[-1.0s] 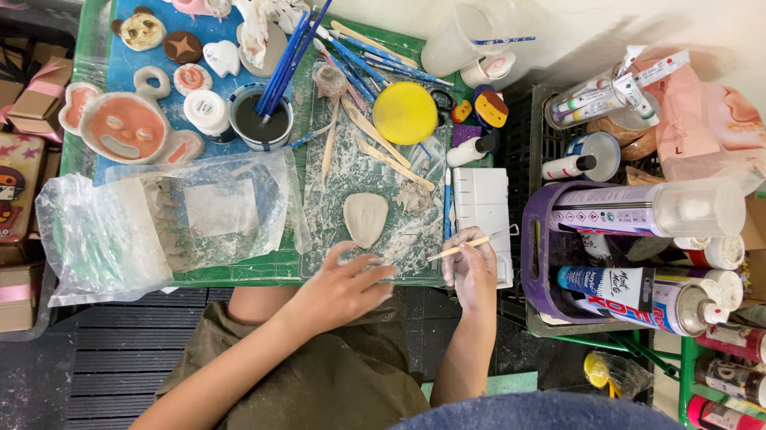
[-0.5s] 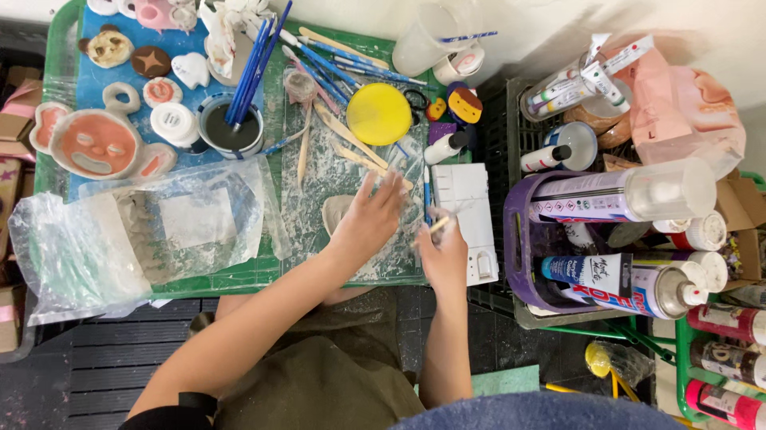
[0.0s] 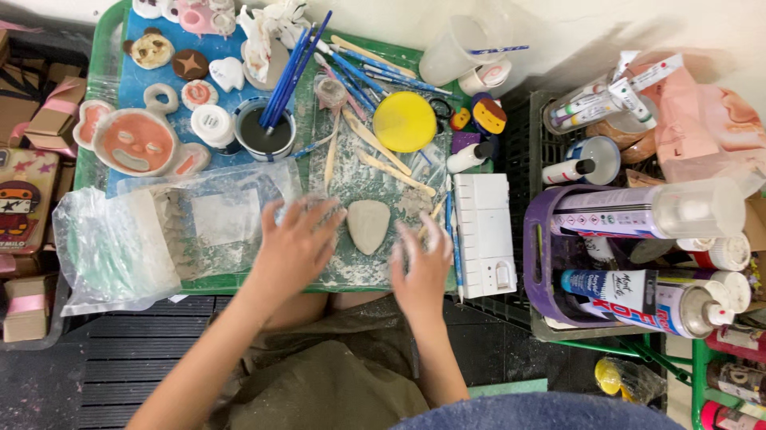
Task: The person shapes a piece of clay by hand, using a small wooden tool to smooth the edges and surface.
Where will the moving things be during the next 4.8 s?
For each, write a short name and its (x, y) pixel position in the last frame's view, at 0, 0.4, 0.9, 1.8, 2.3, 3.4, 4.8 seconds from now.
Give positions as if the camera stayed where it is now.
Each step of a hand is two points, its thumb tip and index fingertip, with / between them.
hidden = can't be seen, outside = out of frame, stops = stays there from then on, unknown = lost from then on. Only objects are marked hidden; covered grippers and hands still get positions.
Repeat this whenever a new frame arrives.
left hand: (330, 243)/(341, 217) (346, 253)/(343, 225) (338, 250)/(330, 217) (338, 250)/(335, 222) (368, 256)/(341, 200) (370, 252)/(343, 210) (359, 253)/(332, 196)
right hand: (398, 245)/(400, 222) (367, 267)/(366, 239) (370, 234)/(358, 209) (379, 246)/(358, 231) (385, 248)/(364, 242) (401, 238)/(380, 214) (374, 242)/(350, 212)

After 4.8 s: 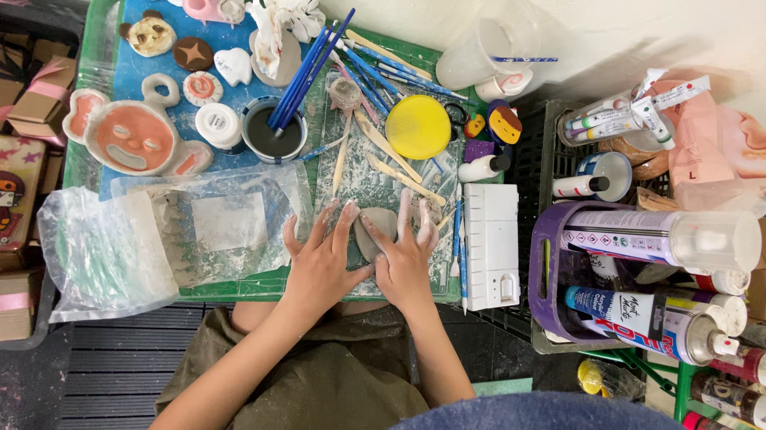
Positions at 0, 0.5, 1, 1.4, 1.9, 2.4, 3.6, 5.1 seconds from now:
left hand: (372, 263)/(349, 205) (375, 270)/(350, 203) (378, 273)/(353, 206) (391, 282)/(356, 206) (379, 285)/(351, 214) (385, 315)/(355, 252) (354, 283)/(362, 257) (357, 256)/(366, 225)
right hand: (387, 252)/(364, 221) (399, 250)/(379, 230) (393, 254)/(373, 225) (416, 242)/(413, 209) (414, 250)/(411, 222) (410, 285)/(400, 254) (396, 291)/(395, 266) (430, 241)/(444, 217)

